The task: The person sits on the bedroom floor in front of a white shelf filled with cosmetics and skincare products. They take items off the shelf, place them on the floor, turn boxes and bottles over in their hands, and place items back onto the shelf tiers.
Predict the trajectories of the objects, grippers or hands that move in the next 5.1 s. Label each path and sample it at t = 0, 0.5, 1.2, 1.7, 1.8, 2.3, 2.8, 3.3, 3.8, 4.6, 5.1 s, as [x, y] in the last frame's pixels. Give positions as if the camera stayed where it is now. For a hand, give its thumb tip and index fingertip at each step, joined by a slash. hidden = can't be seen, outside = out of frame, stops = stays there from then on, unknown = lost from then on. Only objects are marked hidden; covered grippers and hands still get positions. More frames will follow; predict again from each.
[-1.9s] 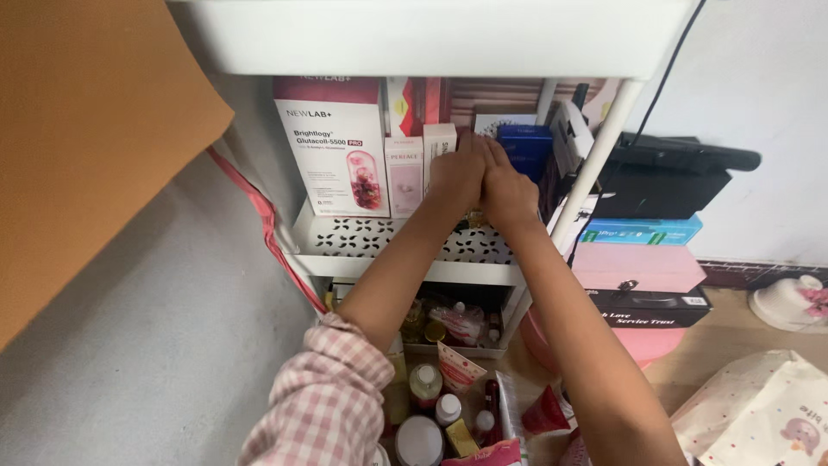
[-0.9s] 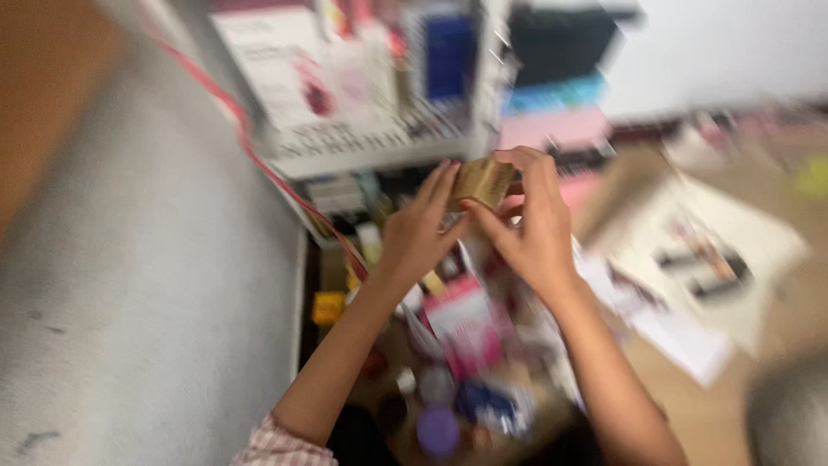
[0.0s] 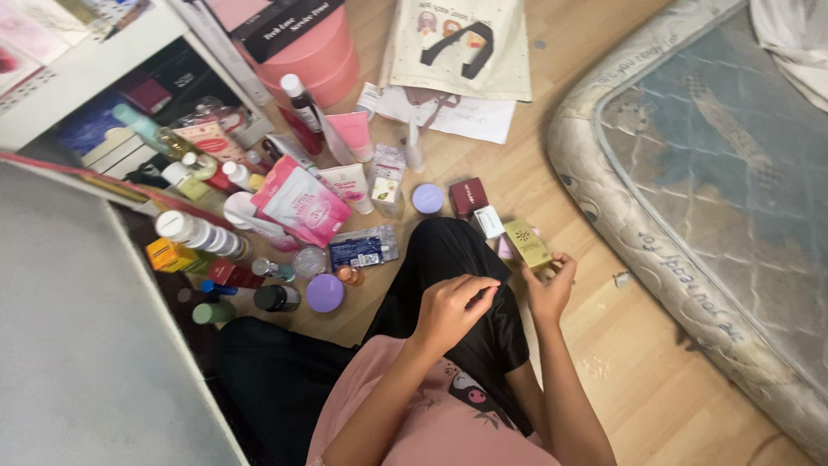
small gold box: [528, 245] [505, 241] stops
small yellow-gold carton: outside outside outside outside outside [255, 104] [563, 249] [509, 242] stops
slim amber vial with black cap: hidden hidden hidden hidden hidden hidden hidden hidden [42, 5] [78, 16] [183, 91]
left hand: [492, 289]/[492, 285] [374, 209]/[370, 199] [96, 5]/outside [77, 6]/outside [86, 12]/outside [287, 176]/[281, 143] [536, 312]/[538, 272] [445, 245]/[430, 215] [216, 145]/[182, 123] [110, 74]/[57, 54] [247, 152]/[224, 123]
right hand: [522, 261]/[556, 252] [439, 183]/[466, 153] outside outside outside [297, 163]/[313, 150] [590, 271]/[598, 271] [549, 238]/[565, 235] [262, 146]/[242, 110] [120, 30]/[110, 16] [240, 103]/[232, 75]

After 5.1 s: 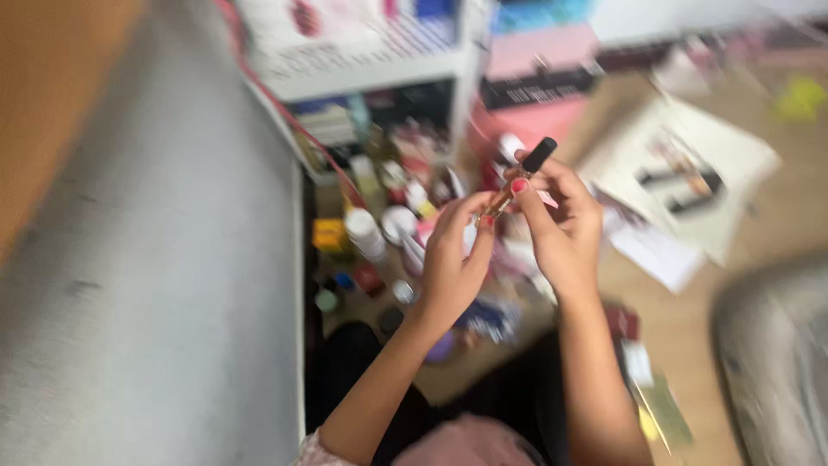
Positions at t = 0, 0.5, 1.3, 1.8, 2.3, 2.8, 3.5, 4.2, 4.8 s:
slim amber vial with black cap: [516, 181] [670, 400] hidden hidden hidden hidden hidden hidden hidden
dark blue box: [436, 8] [436, 8] [436, 8] outside outside [460, 60] outside [655, 415] hidden
left hand: [490, 222]/[486, 189] [636, 429]/[634, 410] [503, 275]/[510, 257] [388, 35]/[387, 13] [408, 44]/[380, 7] [428, 98]/[418, 52] [628, 443]/[655, 417] [582, 380]/[583, 344] [380, 92]/[356, 54]
right hand: [516, 184]/[521, 156] [653, 382]/[665, 374] [696, 280]/[734, 268] [400, 9]/outside outside [427, 83]/[464, 51] outside [618, 426]/[651, 427] [410, 106]/[407, 57]

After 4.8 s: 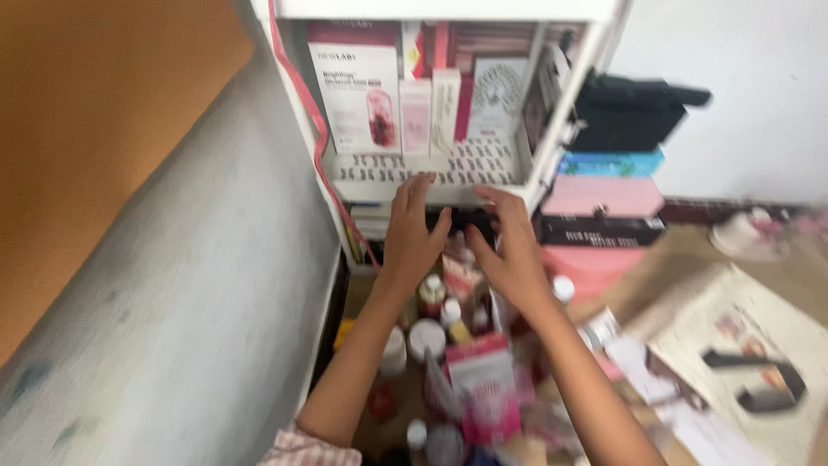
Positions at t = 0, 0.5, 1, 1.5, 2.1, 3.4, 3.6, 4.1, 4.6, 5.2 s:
long white SinoKare box: [444, 113] [448, 109] [527, 216] outside outside hidden hidden outside stops
pale pink Perface box: [415, 119] [415, 119] [415, 119] hidden hidden [423, 106] [419, 134] outside outside outside
left hand: [446, 212]/[432, 175] [429, 123]/[430, 91] [511, 242]/[502, 182] outside outside [418, 125]/[416, 87] [423, 159]/[397, 106] [514, 453]/[473, 372] outside outside
right hand: [473, 233]/[481, 190] [438, 126]/[455, 82] [525, 221]/[556, 186] outside outside [425, 120]/[428, 85] [424, 140]/[426, 109] outside outside outside

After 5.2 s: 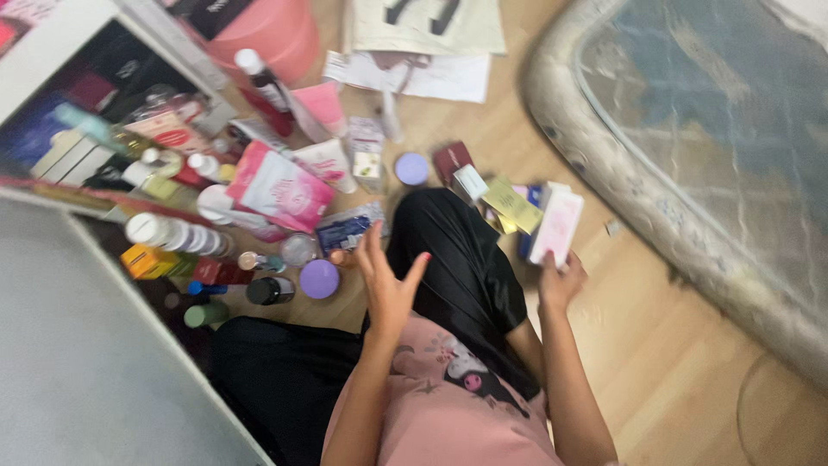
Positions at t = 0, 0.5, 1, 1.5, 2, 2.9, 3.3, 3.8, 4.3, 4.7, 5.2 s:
pale pink Perface box: [558, 229] hidden hidden hidden hidden [545, 202] stops
red and white box: outside outside [23, 34] [16, 29] [118, 101] [552, 237] [542, 228] hidden hidden hidden hidden
left hand: [426, 255]/[378, 223] [229, 137]/[154, 105] [66, 60]/[20, 26] [38, 49]/[25, 40] [144, 140]/[126, 122] [535, 252]/[524, 244] [529, 248]/[513, 235] [240, 117]/[231, 99] outside outside outside
right hand: [553, 248]/[578, 249] [205, 120]/[180, 67] [78, 40]/[30, 13] [65, 35]/[70, 24] [181, 101]/[171, 91] [562, 255]/[571, 242] [559, 247]/[581, 245] [259, 106]/[254, 58] outside outside outside

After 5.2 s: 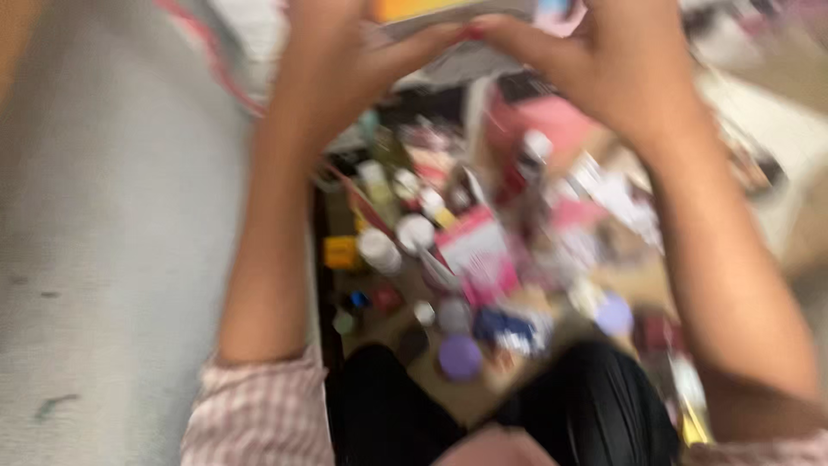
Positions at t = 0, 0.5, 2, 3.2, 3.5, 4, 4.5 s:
white box with peacock design: [453, 26] outside outside hidden hidden hidden hidden
shiny magenta box: outside outside outside outside outside outside [399, 21]
left hand: [449, 89]/[425, 41] outside outside/[682, 451] [619, 359]/[623, 334] [448, 123]/[426, 86] outside [405, 48]/outside
right hand: [521, 85]/[552, 33] outside outside [707, 306]/[745, 294] [485, 104]/[489, 56] outside [426, 46]/outside

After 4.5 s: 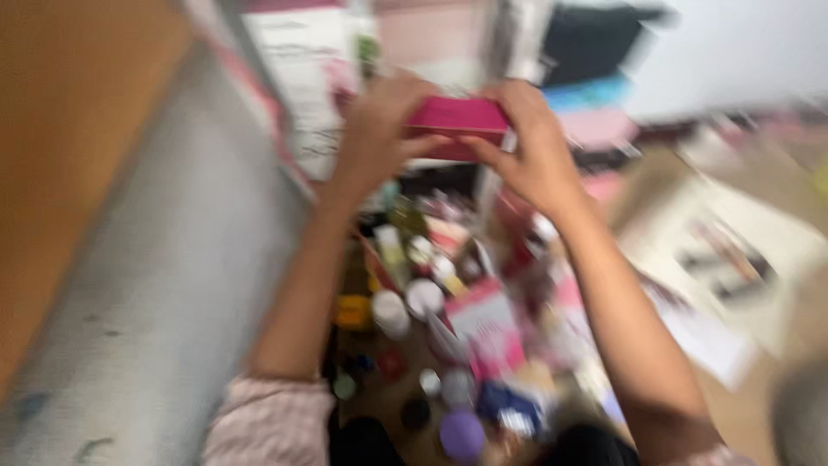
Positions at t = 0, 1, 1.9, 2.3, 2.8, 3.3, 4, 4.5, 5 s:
shiny magenta box: [457, 127] outside hidden hidden hidden hidden hidden hidden hidden
large white and pink NEWLAB+ box: [305, 65] [305, 65] [305, 65] [305, 65] [296, 53] [492, 285] outside outside hidden
left hand: [448, 141]/[435, 91] outside [598, 414]/[607, 405] [351, 125]/[313, 103] [299, 101]/[245, 70] [408, 297]/[359, 224] outside outside [613, 397]/[621, 367]
right hand: [467, 142]/[477, 93] outside [677, 443]/[699, 454] [372, 117]/[389, 81] [318, 87]/[342, 45] [511, 300]/[519, 270] outside outside [601, 349]/[640, 322]

